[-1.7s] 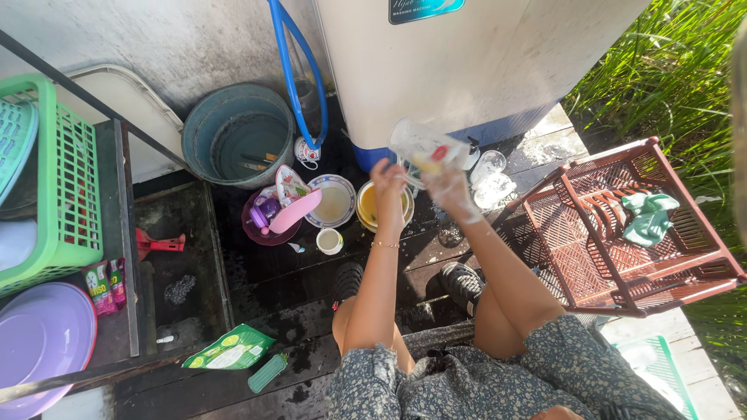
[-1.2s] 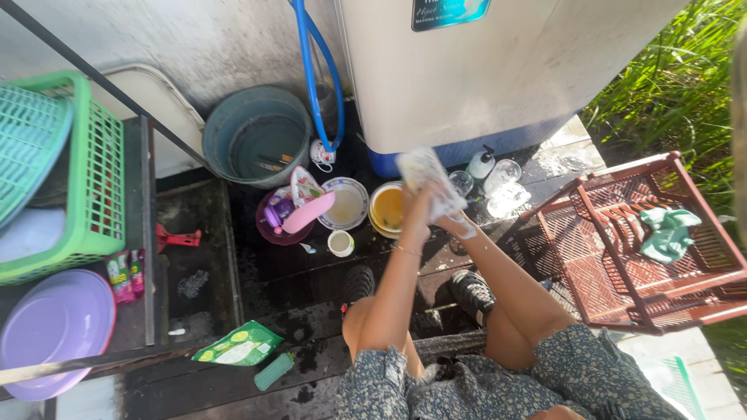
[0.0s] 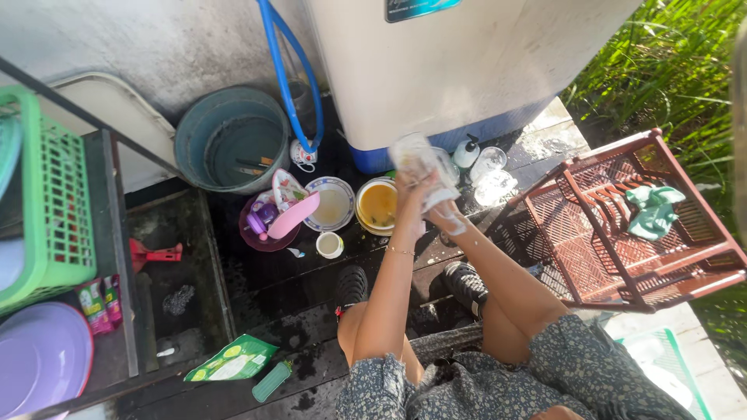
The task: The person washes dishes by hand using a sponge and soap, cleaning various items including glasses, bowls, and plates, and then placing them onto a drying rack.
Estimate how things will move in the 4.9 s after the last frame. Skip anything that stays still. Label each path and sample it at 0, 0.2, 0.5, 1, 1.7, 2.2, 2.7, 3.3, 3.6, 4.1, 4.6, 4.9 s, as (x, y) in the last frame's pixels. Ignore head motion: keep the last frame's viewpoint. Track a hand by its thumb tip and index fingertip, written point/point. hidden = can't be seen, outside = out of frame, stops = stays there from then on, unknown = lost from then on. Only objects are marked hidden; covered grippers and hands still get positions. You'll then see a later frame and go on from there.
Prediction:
yellow sponge: (407, 161) (388, 197) (415, 164) (398, 172) hidden hidden hidden (472, 174) (430, 147) (423, 178) (428, 185) (430, 156)
clear glass mug: (424, 170) (375, 164) (427, 176) (418, 186) (486, 192) (488, 192) (482, 208) stops
clear glass mug: hidden (443, 176) (443, 176) (443, 176) (443, 176) (443, 176) (443, 176) (437, 179) (403, 173) (401, 168) (404, 169) (412, 162)
left hand: (425, 176)/(410, 165) (389, 173)/(394, 171) (431, 185)/(422, 163) (407, 180)/(402, 171) (431, 184)/(431, 191) (430, 195)/(430, 196) (425, 192)/(426, 192) (422, 178)/(419, 166) (388, 166)/(413, 167) (389, 165)/(405, 161) (393, 167)/(406, 163) (404, 166)/(404, 152)
right hand: (409, 187)/(409, 169) (399, 207)/(393, 187) (414, 178)/(412, 161) (402, 198)/(398, 189) (490, 199)/(492, 205) (459, 210)/(468, 208) (443, 188)/(445, 176) (460, 166)/(458, 156) (431, 140)/(431, 125) (411, 174)/(409, 163) (411, 182)/(408, 168) (423, 167)/(419, 153)

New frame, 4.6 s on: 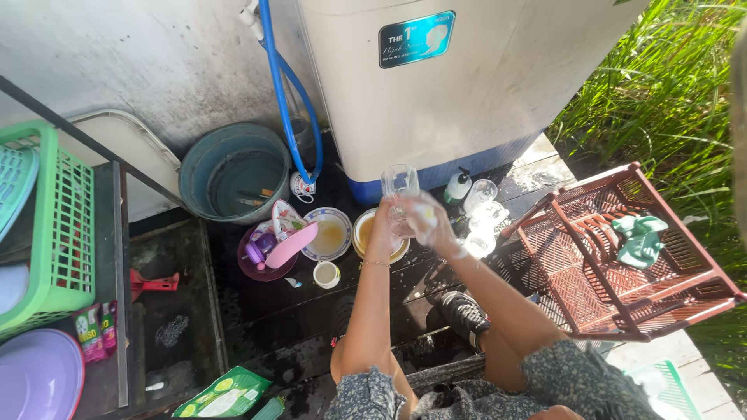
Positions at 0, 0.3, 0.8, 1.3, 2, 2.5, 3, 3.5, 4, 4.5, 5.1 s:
yellow sponge: (425, 215) (427, 187) (414, 205) (440, 185) (436, 204) (475, 174) (433, 203) (407, 213) (406, 207) stops
clear glass mug: (402, 199) (410, 193) (410, 195) (415, 203) (408, 196) (424, 175) (378, 200) (419, 213) (432, 218) (422, 215) (410, 210)
left hand: (391, 197)/(404, 193) (402, 197)/(402, 183) (397, 193)/(408, 190) (398, 200)/(400, 190) (390, 197)/(406, 189) (384, 188)/(409, 176) (363, 195)/(372, 189) (409, 198)/(412, 189) (427, 201)/(402, 194) (408, 197)/(387, 197) (402, 193)/(387, 194)
right hand: (409, 212)/(405, 198) (420, 197)/(416, 184) (419, 203)/(418, 193) (422, 185)/(423, 177) (424, 197)/(428, 189) (463, 165)/(450, 171) (416, 204)/(422, 195) (410, 224)/(408, 215) (422, 213)/(413, 204) (413, 230)/(403, 215) (404, 227)/(399, 213)

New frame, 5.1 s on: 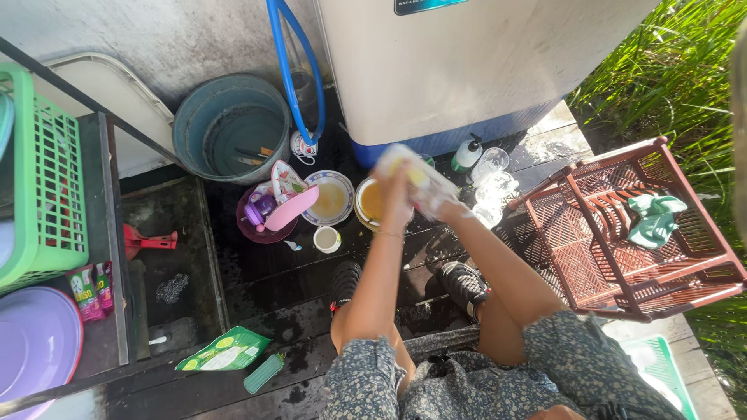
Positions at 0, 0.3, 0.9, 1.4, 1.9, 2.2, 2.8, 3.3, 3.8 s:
yellow sponge: (413, 175) (408, 182) (461, 152) (467, 150) (447, 194) (452, 168) (462, 164) (436, 164) (458, 167)
clear glass mug: (416, 181) (404, 175) (429, 195) (434, 181) (420, 175) (420, 181) (412, 176) (398, 177) (383, 173)
left hand: (408, 163)/(392, 163) (389, 157)/(375, 163) (427, 191)/(432, 165) (426, 173)/(418, 146) (408, 168)/(409, 141) (412, 171)/(410, 142) (401, 165)/(398, 155) (392, 168)/(386, 162) (368, 164)/(358, 168)
right hand: (409, 198)/(404, 184) (416, 202)/(404, 195) (449, 165)/(449, 168) (448, 146)/(450, 132) (443, 176)/(442, 148) (445, 168)/(439, 145) (443, 161)/(446, 150) (427, 177)/(432, 165) (446, 172)/(454, 156)

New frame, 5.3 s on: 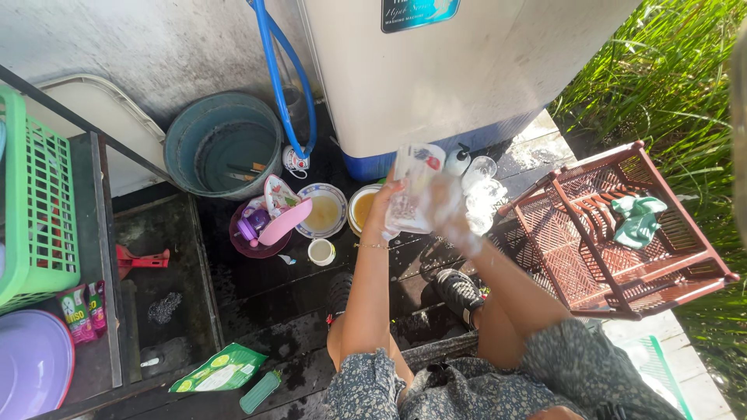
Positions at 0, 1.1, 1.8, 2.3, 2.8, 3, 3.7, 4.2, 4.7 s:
yellow sponge: (437, 196) (448, 164) (436, 181) (410, 195) (401, 181) (429, 171) (398, 198) (400, 179) (394, 213)
clear glass mug: (414, 188) (420, 204) (398, 175) (382, 175) (424, 198) (439, 192) (398, 187) (417, 194) (377, 184)
left hand: (402, 184)/(409, 155) (414, 193)/(417, 167) (396, 175)/(390, 167) (366, 173)/(380, 167) (424, 183)/(408, 175) (422, 186)/(410, 172) (390, 173)/(367, 167) (416, 185)/(378, 169) (378, 172)/(356, 168)
right hand: (428, 201)/(429, 184) (457, 187)/(444, 165) (444, 164)/(433, 167) (413, 199)/(412, 196) (403, 204)/(401, 195) (414, 188)/(411, 178) (397, 215)/(391, 206) (401, 196)/(396, 181) (403, 215)/(396, 198)

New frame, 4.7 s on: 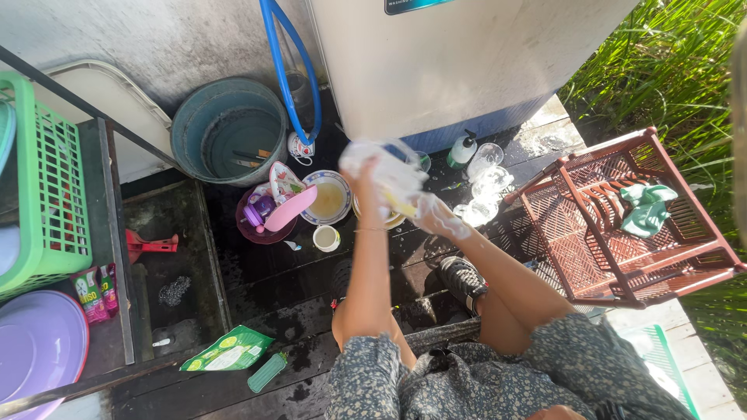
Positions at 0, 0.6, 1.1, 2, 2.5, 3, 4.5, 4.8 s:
yellow sponge: (399, 203) (403, 173) (392, 168) (410, 192) hidden hidden (457, 186) (433, 178)
clear glass mug: (383, 173) (427, 186) (414, 182) (386, 172) (472, 182) (458, 187) hidden (461, 190)
clear glass mug: (420, 162) (420, 162) (420, 162) (420, 162) (420, 162) (420, 162) (417, 163) (389, 160)
left hand: (384, 161)/(362, 156) (425, 168)/(386, 158) (418, 168)/(379, 155) (377, 156)/(355, 164) (424, 186)/(418, 186) (410, 188)/(409, 187) (425, 172)/(396, 154) (377, 150)/(365, 149)
right hand: (408, 205)/(402, 187) (411, 190)/(408, 169) (411, 199)/(408, 177) (423, 206)/(415, 181) (469, 187)/(466, 183) (453, 194)/(448, 184) (452, 186)/(448, 172) (445, 171)/(437, 178)

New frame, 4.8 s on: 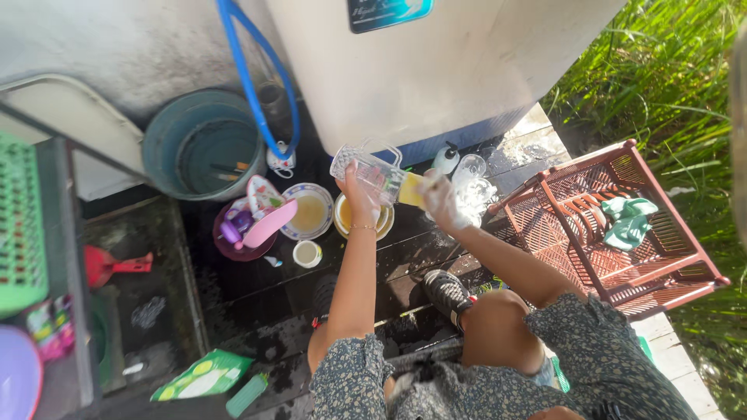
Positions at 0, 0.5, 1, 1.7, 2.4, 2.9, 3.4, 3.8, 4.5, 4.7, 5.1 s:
yellow sponge: (413, 190) (371, 198) (370, 198) (377, 173) (362, 174) (375, 176) (359, 177) (373, 180) (395, 175) (384, 180) (361, 175)
clear glass mug: (368, 174) (362, 181) (360, 178) (399, 186) (389, 191) (398, 194) (384, 191) (400, 194) (405, 194) (403, 195) (384, 188)
left hand: (356, 164)/(345, 162) (354, 174)/(351, 174) (361, 172)/(358, 170) (392, 182)/(377, 172) (374, 175)/(368, 167) (392, 184)/(376, 163) (379, 175)/(358, 168) (382, 178)/(363, 169) (396, 195)/(366, 158) (406, 189)/(377, 165) (379, 178)/(361, 169)
right hand: (424, 183)/(418, 190) (383, 209)/(371, 202) (380, 202)/(375, 201) (388, 193)/(384, 184) (383, 201)/(377, 190) (389, 196)/(388, 190) (390, 202)/(383, 197) (390, 214)/(388, 206) (396, 194)/(387, 177) (389, 200)/(387, 184) (390, 199)/(385, 186)

